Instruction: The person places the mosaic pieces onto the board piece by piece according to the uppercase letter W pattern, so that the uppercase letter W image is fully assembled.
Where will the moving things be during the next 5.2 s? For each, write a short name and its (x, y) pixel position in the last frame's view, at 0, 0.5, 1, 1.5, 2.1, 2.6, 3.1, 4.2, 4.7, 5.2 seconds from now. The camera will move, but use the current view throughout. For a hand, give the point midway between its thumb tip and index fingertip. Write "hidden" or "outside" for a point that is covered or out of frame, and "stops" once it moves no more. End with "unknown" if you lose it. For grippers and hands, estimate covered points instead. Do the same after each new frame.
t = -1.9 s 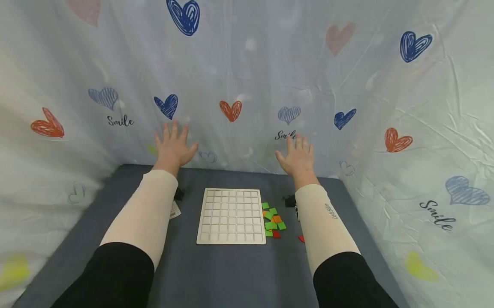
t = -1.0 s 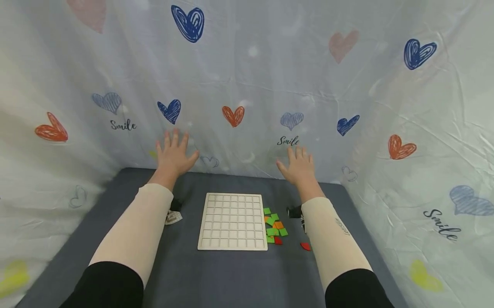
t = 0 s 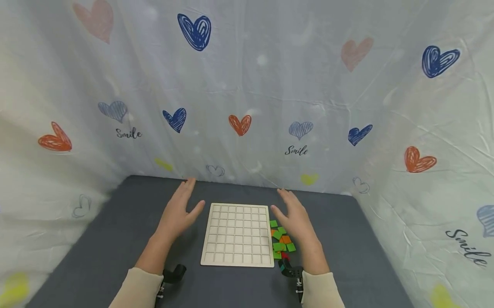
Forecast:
green square tile: (277, 235) (277, 235) (278, 234) (280, 229) (270, 215) (258, 225) stops
orange square tile: (273, 232) (273, 232) (273, 232) (273, 232) (273, 232) (273, 232) (273, 232) (273, 232) (276, 233) (283, 222)
left hand: (197, 191) (201, 214) (204, 227) stops
right hand: (273, 199) (276, 222) (278, 234) (279, 231) (269, 217) (257, 225) (257, 227) (276, 227) (275, 235) (282, 226)

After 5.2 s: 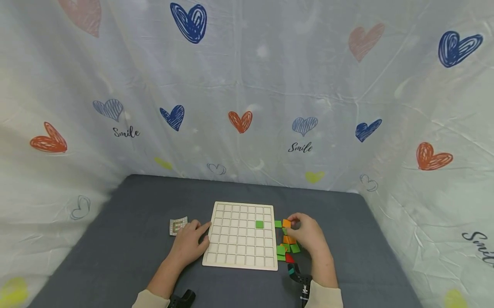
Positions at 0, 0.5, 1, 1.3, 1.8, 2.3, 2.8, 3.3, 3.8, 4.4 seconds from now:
orange square tile: (286, 223) (274, 222) (261, 232) (259, 237) (259, 233) stops
green square tile: (286, 231) (286, 231) (286, 231) (286, 231) (286, 231) (286, 231) (286, 231) (287, 230) (291, 224) (275, 229)
right hand: (285, 226) (273, 225) (260, 233) (258, 239) (258, 237) (266, 227) (286, 224) (287, 233) (291, 227) (272, 231)

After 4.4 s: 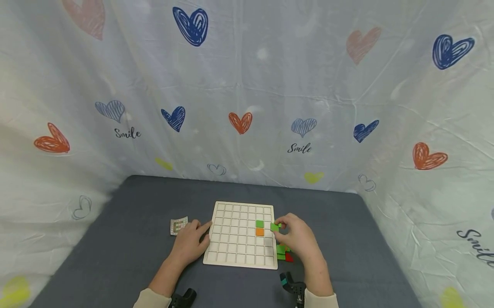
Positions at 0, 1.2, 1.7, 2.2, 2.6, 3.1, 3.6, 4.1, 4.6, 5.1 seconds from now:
green square tile: (275, 228) (258, 240) stops
red quarter-circle tile: (319, 264) (319, 264) (319, 264) (319, 264) (319, 262) (306, 248) (284, 244) (269, 243) (259, 249) (260, 251)
right hand: (272, 231) (258, 245) (288, 250) (314, 262) (316, 267) (302, 250) (279, 246) (264, 246) (255, 252) (257, 253)

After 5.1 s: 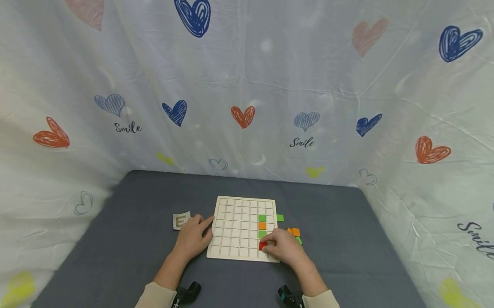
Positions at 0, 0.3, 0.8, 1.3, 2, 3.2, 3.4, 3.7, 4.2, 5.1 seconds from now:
green square tile: (280, 217) (280, 217) (280, 217) (280, 217) (280, 218) (278, 221) (271, 223) (261, 228) (253, 243) (253, 243)
right hand: (259, 247) (260, 246) (260, 244) (276, 226) (280, 219) (278, 224) (271, 226) (261, 232) (254, 246) (270, 229)

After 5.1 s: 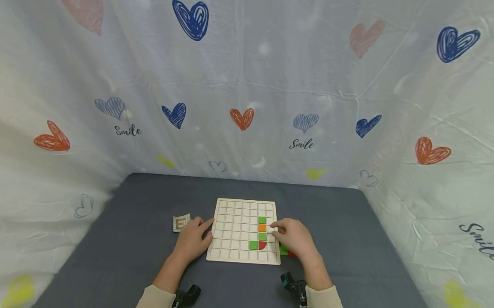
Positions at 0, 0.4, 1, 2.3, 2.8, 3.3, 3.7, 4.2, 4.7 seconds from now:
orange square tile: (295, 234) (295, 233) (300, 232) (260, 227) (243, 244) stops
right hand: (270, 232) (289, 234) (298, 234) (259, 231) (243, 246) (242, 249) (241, 249) (261, 233) (288, 227)

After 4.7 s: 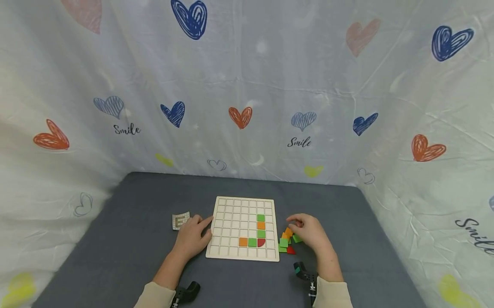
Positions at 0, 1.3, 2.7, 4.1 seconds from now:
green square tile: (297, 239) (301, 224) (247, 233) (244, 233)
right hand: (286, 224) (300, 226) (246, 234) (279, 225)

